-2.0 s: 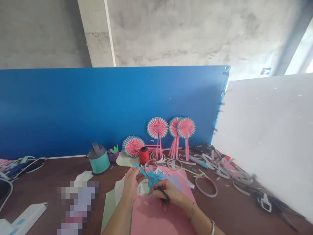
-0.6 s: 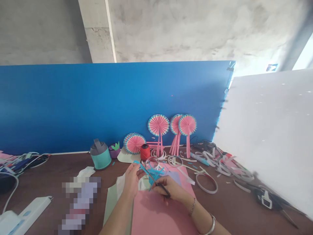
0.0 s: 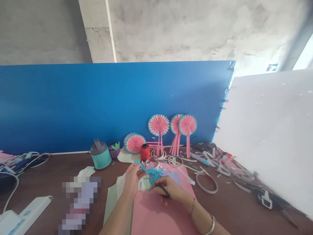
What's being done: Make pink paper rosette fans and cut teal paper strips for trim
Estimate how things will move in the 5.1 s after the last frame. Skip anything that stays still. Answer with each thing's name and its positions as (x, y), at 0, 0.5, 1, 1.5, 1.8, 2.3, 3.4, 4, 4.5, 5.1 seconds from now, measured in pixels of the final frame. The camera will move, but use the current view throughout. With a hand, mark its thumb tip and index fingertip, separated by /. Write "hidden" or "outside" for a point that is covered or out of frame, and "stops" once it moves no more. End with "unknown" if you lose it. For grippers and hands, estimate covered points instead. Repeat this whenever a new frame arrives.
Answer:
left hand: (142, 164)/(140, 167) (145, 165)/(142, 169) (147, 166)/(144, 171) (146, 164)/(145, 169) (148, 166)/(145, 171) (147, 166)/(145, 171) (145, 165)/(142, 170) (149, 167)/(146, 172) stops

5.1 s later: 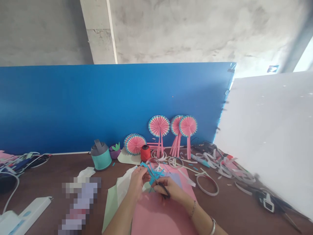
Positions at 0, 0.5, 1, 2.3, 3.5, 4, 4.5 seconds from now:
teal paper strip: (148, 169) (147, 169) (144, 166) (142, 163) (140, 163) (148, 167) (149, 168)
left hand: (149, 167)/(146, 173) (145, 166)/(143, 171) (143, 165)/(139, 169) (145, 169)/(143, 161) (146, 169)/(142, 156) (152, 176)/(150, 161) (149, 167)/(149, 165)

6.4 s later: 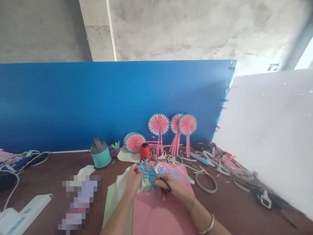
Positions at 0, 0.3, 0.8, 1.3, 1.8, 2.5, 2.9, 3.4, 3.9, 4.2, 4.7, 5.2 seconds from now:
black-handled scissors: (158, 178) (158, 178) (157, 180) (158, 180) (160, 172) (166, 168) (172, 163) stops
teal paper strip: (143, 169) (147, 166) (146, 167) (146, 167) (145, 170) (148, 169) (148, 163) (149, 166) (151, 167) (148, 165) (149, 167) (143, 164)
left hand: (145, 171)/(140, 170) (150, 164)/(147, 167) (151, 168)/(148, 173) (151, 167)/(150, 173) (140, 164)/(139, 171) (148, 172)/(148, 174) (148, 163)/(147, 168) (150, 165)/(148, 170) (153, 169)/(150, 172) (148, 164)/(147, 168) (153, 170)/(150, 174) (145, 164)/(143, 169)
right hand: (154, 182)/(154, 186) (155, 184)/(153, 188) (158, 185)/(153, 191) (159, 182)/(154, 190) (158, 176)/(155, 179) (165, 170)/(161, 166) (173, 161)/(170, 158) (175, 161)/(170, 159) (175, 161)/(171, 159) (174, 162)/(171, 159) stops

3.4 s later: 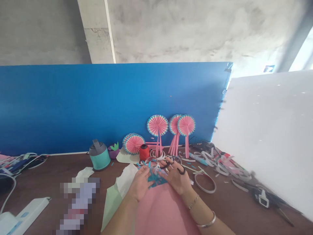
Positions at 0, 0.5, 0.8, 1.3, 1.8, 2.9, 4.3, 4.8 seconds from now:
black-handled scissors: (171, 164) (172, 164) (171, 164) (170, 164) (170, 164) (178, 161) (164, 176) (154, 183)
teal paper strip: (148, 167) (150, 168) (147, 166) (148, 168) (142, 166) (144, 166) (149, 169) (142, 170)
left hand: (149, 166)/(147, 171) (152, 170)/(150, 173) (147, 165)/(147, 170) (152, 171)/(149, 176) (144, 166)/(142, 171) (152, 169)/(151, 174) (150, 168)/(147, 172) (141, 168)/(140, 172)
right hand: (174, 162)/(169, 160) (174, 162)/(170, 160) (173, 163)/(170, 160) (172, 163)/(168, 160) (172, 164)/(168, 161) (180, 158)/(176, 156) (158, 184)/(155, 177) (157, 190)/(146, 181)

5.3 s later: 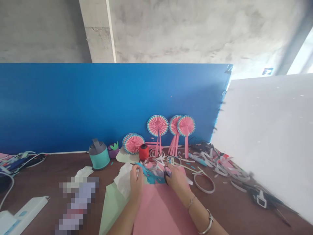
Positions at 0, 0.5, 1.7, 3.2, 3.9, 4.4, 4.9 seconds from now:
black-handled scissors: (165, 171) (173, 167) (158, 182) stops
thin teal paper offcut: (166, 172) (175, 168) stops
right hand: (168, 175)/(164, 165) (170, 170)/(167, 159) (155, 190)/(153, 190) (153, 189)/(153, 188) (153, 188)/(153, 190) stops

